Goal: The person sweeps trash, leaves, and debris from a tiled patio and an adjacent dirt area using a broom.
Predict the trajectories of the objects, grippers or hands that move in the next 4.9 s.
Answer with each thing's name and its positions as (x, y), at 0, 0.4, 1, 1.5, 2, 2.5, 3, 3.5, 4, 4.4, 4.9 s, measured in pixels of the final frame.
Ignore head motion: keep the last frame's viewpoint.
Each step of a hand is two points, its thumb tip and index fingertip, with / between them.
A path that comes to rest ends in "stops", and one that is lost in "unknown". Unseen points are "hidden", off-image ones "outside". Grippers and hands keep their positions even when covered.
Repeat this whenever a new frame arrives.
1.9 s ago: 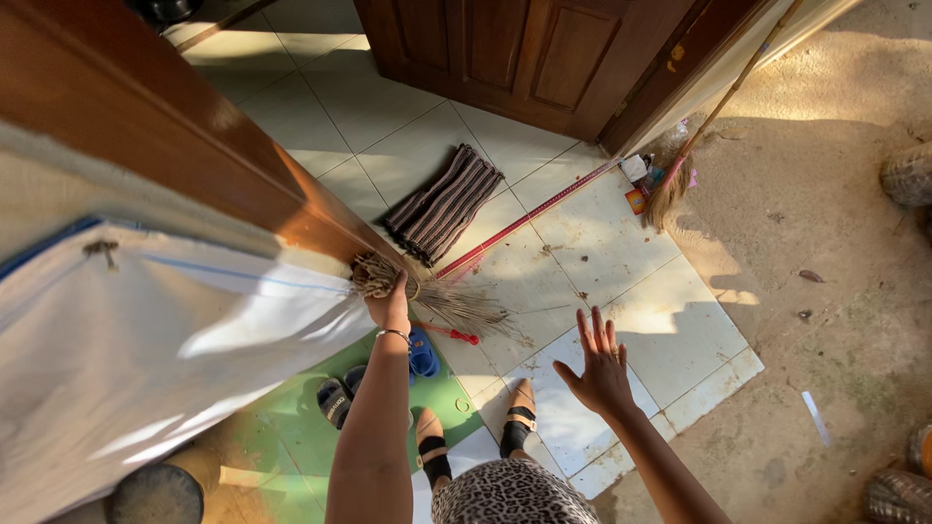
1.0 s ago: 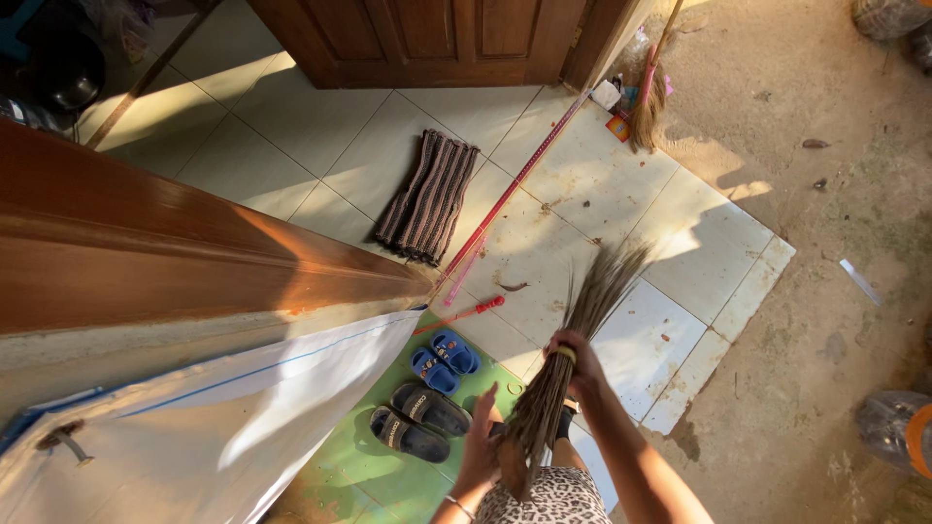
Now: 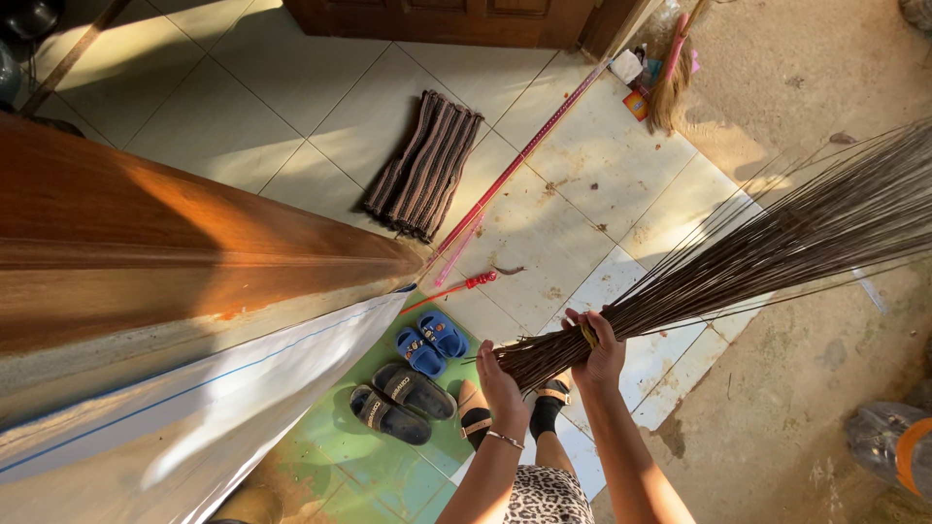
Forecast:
bundled stick broom: (684, 288) (637, 295) (561, 258) (597, 318) (606, 349) (657, 295) (643, 338) (684, 300) (695, 318) (732, 361) outside
red plastic bubble wand: (457, 287) (457, 287) (457, 287) (481, 276) (623, 238) (630, 260) (630, 260) (630, 260) (675, 278) (750, 296) outside
translucent pink plastic tube: (457, 253) (457, 253) (457, 253) (496, 255) (546, 217) (549, 243) (549, 243) (549, 243) (578, 305) (618, 297) (694, 393)
left hand: (483, 351)/(487, 338) (466, 364)/(465, 353) (455, 389)/(455, 385) (489, 403)/(490, 398) (504, 357)/(499, 352) (519, 328)/(512, 319) (531, 309)/(517, 297) (547, 265)/(550, 236) (588, 313)/(581, 303) (612, 312)/(608, 306) (717, 441)/(714, 428)
right hand: (591, 313)/(596, 316) (584, 324)/(586, 324) (527, 330)/(537, 325) (597, 365)/(600, 371) (601, 379)/(609, 389) (641, 339)/(653, 322) (630, 423)/(646, 392) (643, 368)/(671, 352) (643, 386)/(670, 375) (683, 434)/(718, 423) outside

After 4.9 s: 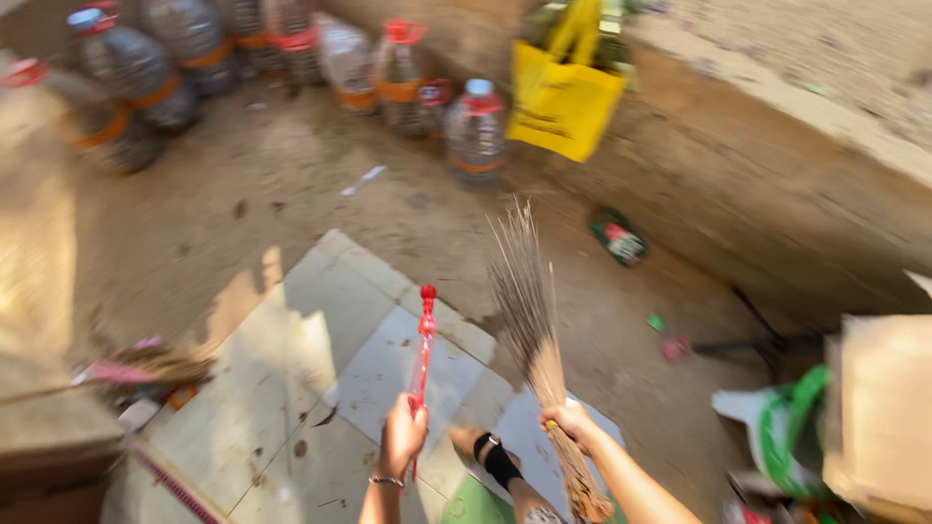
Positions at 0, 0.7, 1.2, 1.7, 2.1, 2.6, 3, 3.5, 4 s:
bundled stick broom: (545, 364) (791, 517) (844, 517) (824, 330) (731, 338) (676, 465) (695, 450) (589, 464) (693, 472)
red plastic bubble wand: (424, 357) (904, 401) outside outside outside stops
translucent pink plastic tube: (419, 376) (751, 412) (840, 447) (921, 480) (921, 480) hidden hidden hidden hidden
crumpled pink wrapper: (674, 349) (674, 349) (674, 349) (674, 349) (674, 349) (674, 349) (591, 300) (461, 309) (461, 309)
left hand: (425, 406)/(418, 404) (902, 443)/(889, 436) outside (768, 495)/(799, 513) (696, 501)/(703, 520) (555, 460)/(551, 464) (549, 446)/(547, 447) (519, 453)/(520, 455) (532, 442)/(530, 439)
right hand: (538, 414)/(539, 414) outside outside (789, 428)/(789, 439) (724, 449)/(732, 434) (674, 519)/(689, 493) outside/(727, 511) outside/(609, 483) (675, 498)/(693, 493)

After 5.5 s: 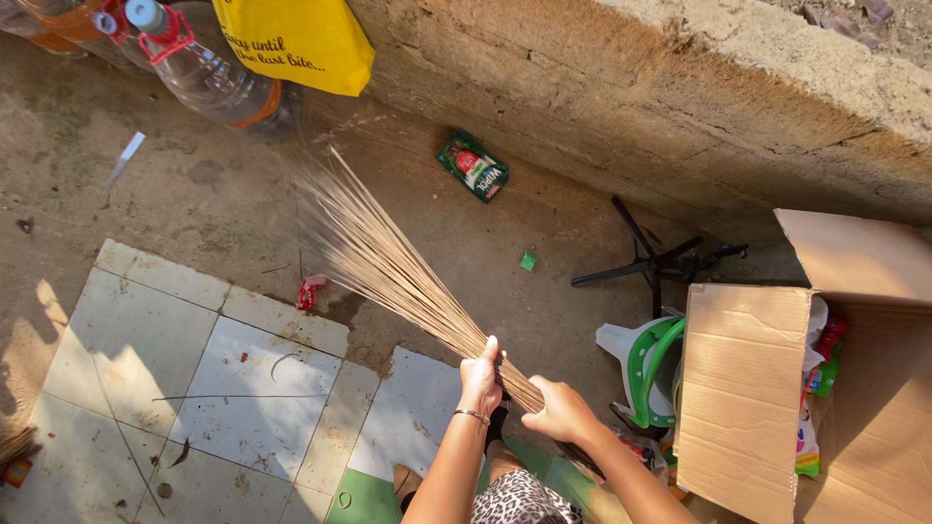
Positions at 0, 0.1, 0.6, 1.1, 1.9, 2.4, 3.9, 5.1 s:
bundled stick broom: (444, 313) (454, 315) (497, 321) (580, 339) (406, 327) (342, 312) (318, 330) (418, 432)
left hand: (492, 341)/(496, 347) (500, 343)/(503, 349) (533, 346)/(534, 350) (438, 358)/(433, 357) (317, 430)/(321, 424) (245, 390)/(255, 387) (361, 427)/(366, 428) (565, 510)/(567, 504)
right hand: (530, 422)/(531, 389) (527, 429)/(524, 393) (548, 438)/(541, 386) (556, 351)/(554, 353) (434, 389)/(428, 363) (360, 343)/(361, 315) (355, 284)/(343, 285) (431, 392)/(431, 385)

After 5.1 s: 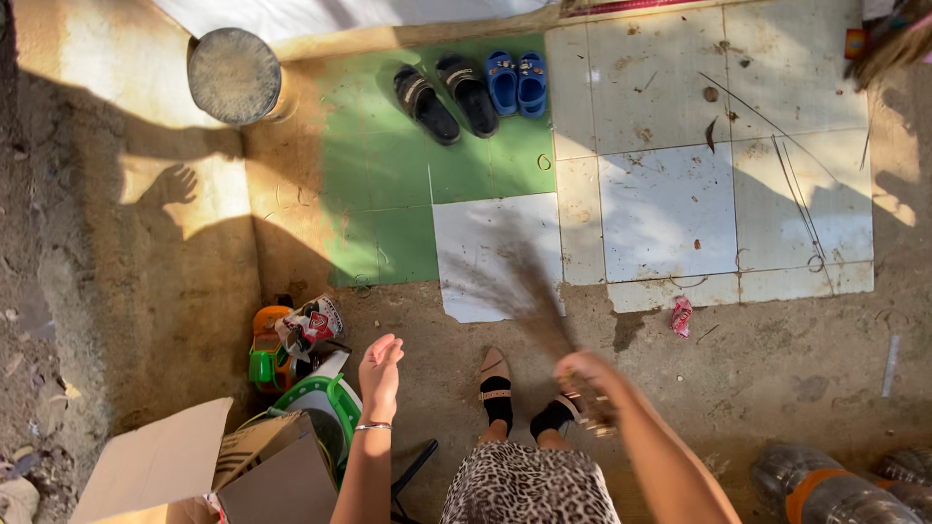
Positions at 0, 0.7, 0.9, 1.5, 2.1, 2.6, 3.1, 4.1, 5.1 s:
bundled stick broom: (545, 323) (466, 287) (358, 285) (308, 286) (334, 222) (432, 218) (448, 262) (631, 324) (781, 315)
crumpled pink wrapper: (680, 316) (680, 316) (680, 316) (680, 316) (680, 316) (680, 316) (680, 316) (680, 316) (902, 296)
left hand: (396, 343)/(392, 337) (352, 365)/(352, 358) (299, 360)/(301, 354) (190, 335)/(194, 331) (202, 287)/(209, 285) (245, 264)/(250, 261) (301, 240)/(303, 237) (444, 277)/(440, 267) (573, 256)/(568, 246)
right hand: (556, 374)/(557, 376) (481, 338)/(482, 317) (375, 326)/(381, 302) (310, 320)/(300, 326) (321, 236)/(315, 253) (441, 257)/(447, 266) (456, 333)/(478, 308) (634, 371)/(633, 381) (765, 401)/(779, 368)

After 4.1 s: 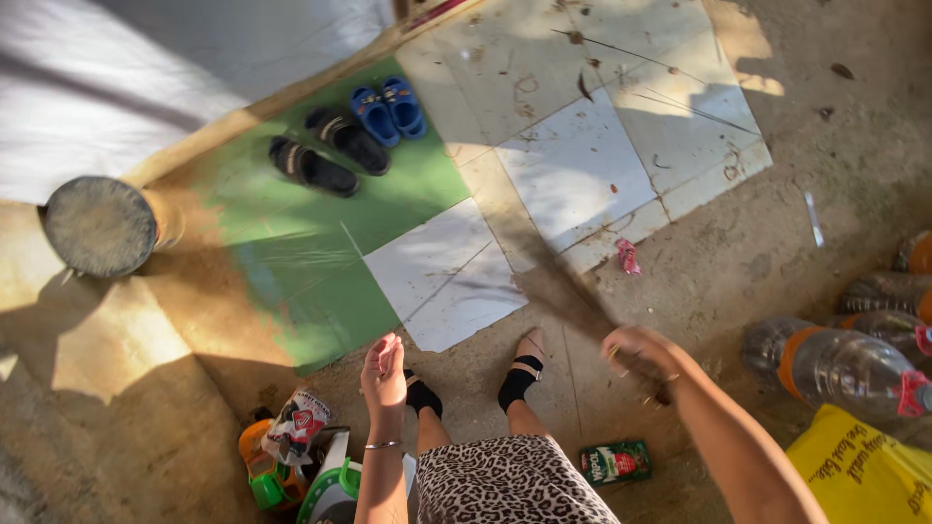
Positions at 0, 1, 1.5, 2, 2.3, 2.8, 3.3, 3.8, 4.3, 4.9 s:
bundled stick broom: (582, 306) (698, 248) (558, 190) (667, 83) (540, 60) outside outside outside outside outside
crumpled pink wrapper: (628, 256) (791, 169) (767, 175) stops
left hand: (396, 345)/(390, 336) (502, 278)/(495, 269) (448, 200)/(441, 195) (441, 114)/(435, 111) (472, 88)/(465, 88) outside/(581, 6) outside outside outside outside
right hand: (602, 347)/(605, 357) (716, 332)/(717, 293) (584, 220)/(584, 209) (674, 130)/(677, 120) (560, 100)/(556, 95) (825, 52)/(824, 48) outside outside outside outside

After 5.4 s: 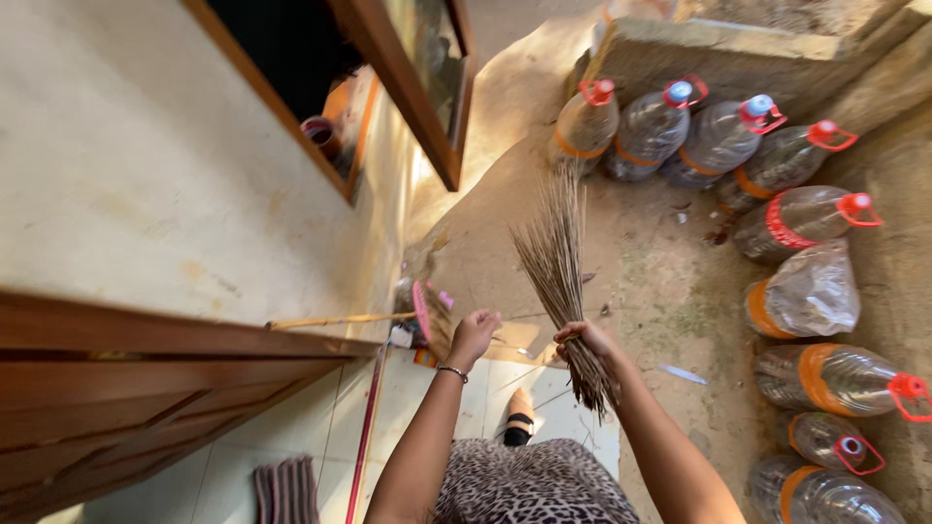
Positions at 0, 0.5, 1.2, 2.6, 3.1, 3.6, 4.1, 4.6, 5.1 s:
bundled stick broom: (565, 303) (520, 330) (624, 315) (809, 41) (808, 30) (764, 40) (743, 72) stops
long-handled grass broom with pink collar: (379, 317) (364, 316) (436, 272) outside outside outside outside outside outside
left hand: (495, 314)/(487, 314) (322, 309)/(317, 325) (428, 242)/(435, 261) outside outside outside outside outside outside
right hand: (565, 329)/(561, 335) (501, 345)/(500, 349) (614, 354)/(623, 333) (813, 30)/(829, 11) (841, 10)/outside (793, 6)/(786, 16) (791, 17)/(794, 24) (797, 17)/(790, 26) (721, 60)/(715, 61)

